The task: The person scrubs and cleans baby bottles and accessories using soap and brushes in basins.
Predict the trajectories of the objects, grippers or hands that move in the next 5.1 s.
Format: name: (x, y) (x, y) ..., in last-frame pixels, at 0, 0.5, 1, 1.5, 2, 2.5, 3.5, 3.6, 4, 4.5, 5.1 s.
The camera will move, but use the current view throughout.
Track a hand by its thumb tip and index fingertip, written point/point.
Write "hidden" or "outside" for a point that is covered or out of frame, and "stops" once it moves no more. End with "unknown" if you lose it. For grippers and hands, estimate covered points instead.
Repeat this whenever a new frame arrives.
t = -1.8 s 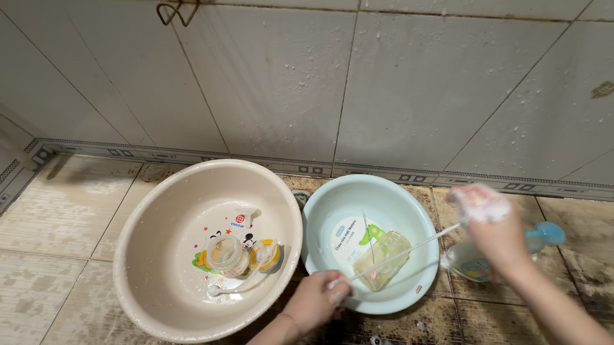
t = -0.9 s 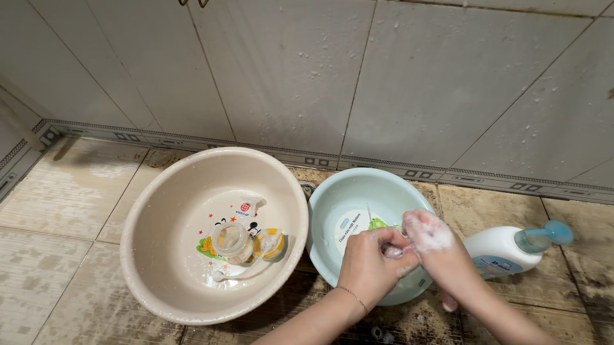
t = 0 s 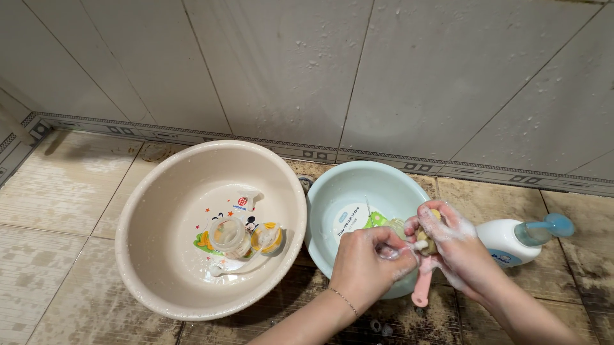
clear flexible bottle straw with white end: (409, 247) (393, 254) (398, 253) (400, 252) (405, 253) (401, 250) (380, 243) (384, 245) (406, 264) (424, 257) (404, 255)
yellow sponge brush with pink handle: (425, 264) (417, 266) (435, 288) (434, 287) (446, 292) (473, 293) (505, 292) (503, 292) (491, 298) (462, 303) (483, 295)
left hand: (411, 258)/(402, 253) (406, 254)/(400, 247) (408, 255)/(399, 249) (408, 267)/(396, 264) (410, 263)/(399, 260) (372, 253)/(362, 255) (309, 242)/(298, 242) (315, 245)/(307, 244) (393, 284)/(402, 274) (431, 272)/(421, 264) (372, 259)/(360, 258)
right hand: (424, 211)/(418, 218) (416, 215)/(411, 219) (407, 229)/(402, 237) (405, 239)/(399, 243) (414, 233)/(407, 239) (437, 232)/(431, 240) (469, 229)/(461, 238) (467, 230)/(458, 239) (448, 235)/(440, 247) (431, 243)/(421, 242) (448, 235)/(440, 244)

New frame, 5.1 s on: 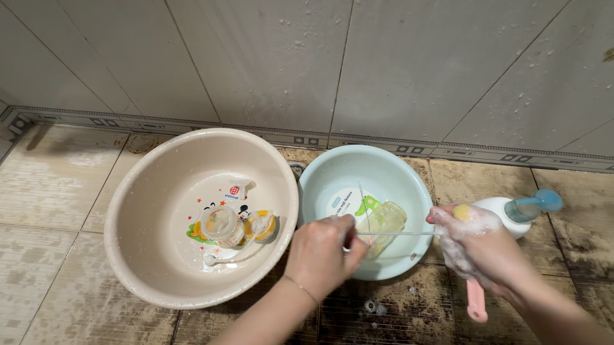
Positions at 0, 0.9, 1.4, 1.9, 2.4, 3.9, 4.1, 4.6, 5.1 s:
clear flexible bottle straw with white end: (393, 234) (389, 230) (400, 241) (398, 249) (392, 218) (326, 201) (325, 199) (348, 219) (358, 227)
yellow sponge brush with pink handle: (470, 268) (510, 257) (457, 261) (443, 234) (418, 259) (333, 203) stops
thin wire straw brush with pink handle: (366, 215) (366, 215) (366, 215) (366, 215) (366, 215) (352, 189) (396, 168) (451, 201) (470, 209)
left hand: (362, 239)/(351, 239) (329, 236)/(321, 236) (406, 234)/(416, 256) (413, 245)/(414, 264) (406, 212)/(409, 195) (336, 202)/(352, 200) (336, 199)/(342, 196) (362, 222)/(364, 214) (377, 231)/(374, 220)
right hand: (437, 212)/(429, 222) (476, 195)/(466, 205) (440, 190)/(424, 212) (414, 208)/(401, 213) (401, 200)/(396, 221) (358, 201)/(360, 193) (390, 187)/(385, 184) (426, 232)/(411, 213) (435, 244)/(412, 222)

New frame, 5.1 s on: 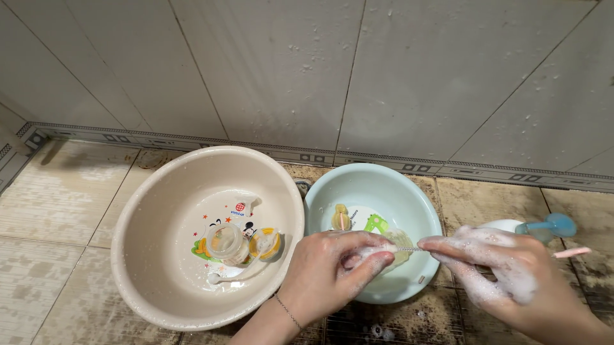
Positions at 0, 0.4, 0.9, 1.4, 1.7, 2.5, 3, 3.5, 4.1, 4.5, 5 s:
clear flexible bottle straw with white end: (366, 254) (366, 250) (377, 244) (369, 256) (376, 259) (380, 266) (382, 264) (385, 263) (399, 274) (401, 272) (395, 272)
thin wire straw brush with pink handle: (489, 252) (473, 253) (490, 253) (491, 256) (487, 255) (473, 259) (472, 258) (471, 252) (505, 268) (500, 270) (494, 267)
left hand: (387, 260)/(383, 247) (380, 254)/(382, 247) (376, 248)/(390, 238) (386, 258)/(390, 248) (389, 263)/(379, 261) (392, 272)/(380, 267) (393, 271)/(379, 266) (396, 271)/(382, 264) (406, 280)/(395, 263) (410, 279)/(397, 267) (402, 280)/(393, 270)
right hand: (449, 273)/(424, 248) (440, 268)/(424, 249) (452, 260)/(438, 240) (456, 269)/(436, 246) (452, 273)/(427, 250) (451, 272)/(430, 254) (447, 274)/(431, 255) (448, 268)/(437, 254) (491, 278)/(477, 260) (482, 284)/(461, 258) (470, 278)/(454, 257)

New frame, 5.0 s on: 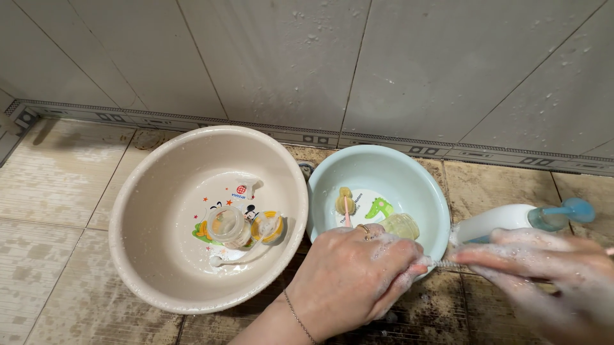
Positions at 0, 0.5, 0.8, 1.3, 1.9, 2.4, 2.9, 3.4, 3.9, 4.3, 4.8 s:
clear flexible bottle straw with white end: (411, 265) (411, 261) (412, 262) (412, 261) (415, 261) (413, 254) (416, 255) (417, 261) (416, 259) (411, 257) (425, 265)
thin wire straw brush with pink handle: (518, 260) (511, 256) (512, 260) (509, 261) (515, 264) (506, 256) (509, 252) (524, 257) (527, 264) (524, 260) (525, 258)
left hand: (419, 273)/(408, 262) (419, 269)/(406, 258) (419, 266)/(405, 258) (418, 268)/(404, 258) (418, 264)/(408, 255) (422, 261)/(408, 255) (425, 262)/(411, 255) (421, 266)/(410, 256) (422, 265)/(412, 258) (418, 262)/(403, 257) (431, 274)/(418, 269)
right hand: (483, 267)/(467, 246) (481, 268)/(466, 248) (474, 266)/(463, 247) (473, 270)/(460, 249) (478, 270)/(465, 248) (478, 263)/(468, 246) (476, 263)/(467, 241) (487, 263)/(467, 230) (469, 256)/(458, 232) (483, 267)/(468, 240) (471, 269)/(466, 247)

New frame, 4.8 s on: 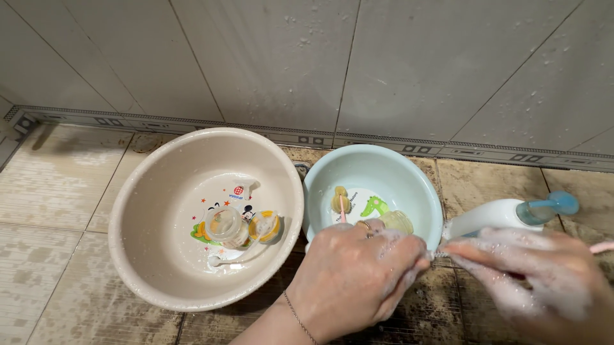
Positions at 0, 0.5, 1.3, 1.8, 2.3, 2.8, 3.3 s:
clear flexible bottle straw with white end: (416, 258) (429, 273) (423, 271) (423, 278) (398, 263) (399, 278) (403, 271)
thin wire straw brush with pink handle: (513, 251) (523, 262) (534, 269) (525, 277) (499, 241) (488, 239) (470, 251)
left hand: (422, 267)/(409, 262) (429, 277)/(422, 267) (428, 281)/(423, 258) (433, 290)/(416, 269) (404, 271)/(403, 273) (396, 277)/(392, 299) (409, 270)/(409, 298)
right hand: (463, 263)/(457, 242) (465, 269)/(462, 246) (515, 278)/(504, 265) (504, 283)/(490, 267) (502, 245)/(497, 231) (490, 239)/(487, 238) (456, 260)/(454, 259)

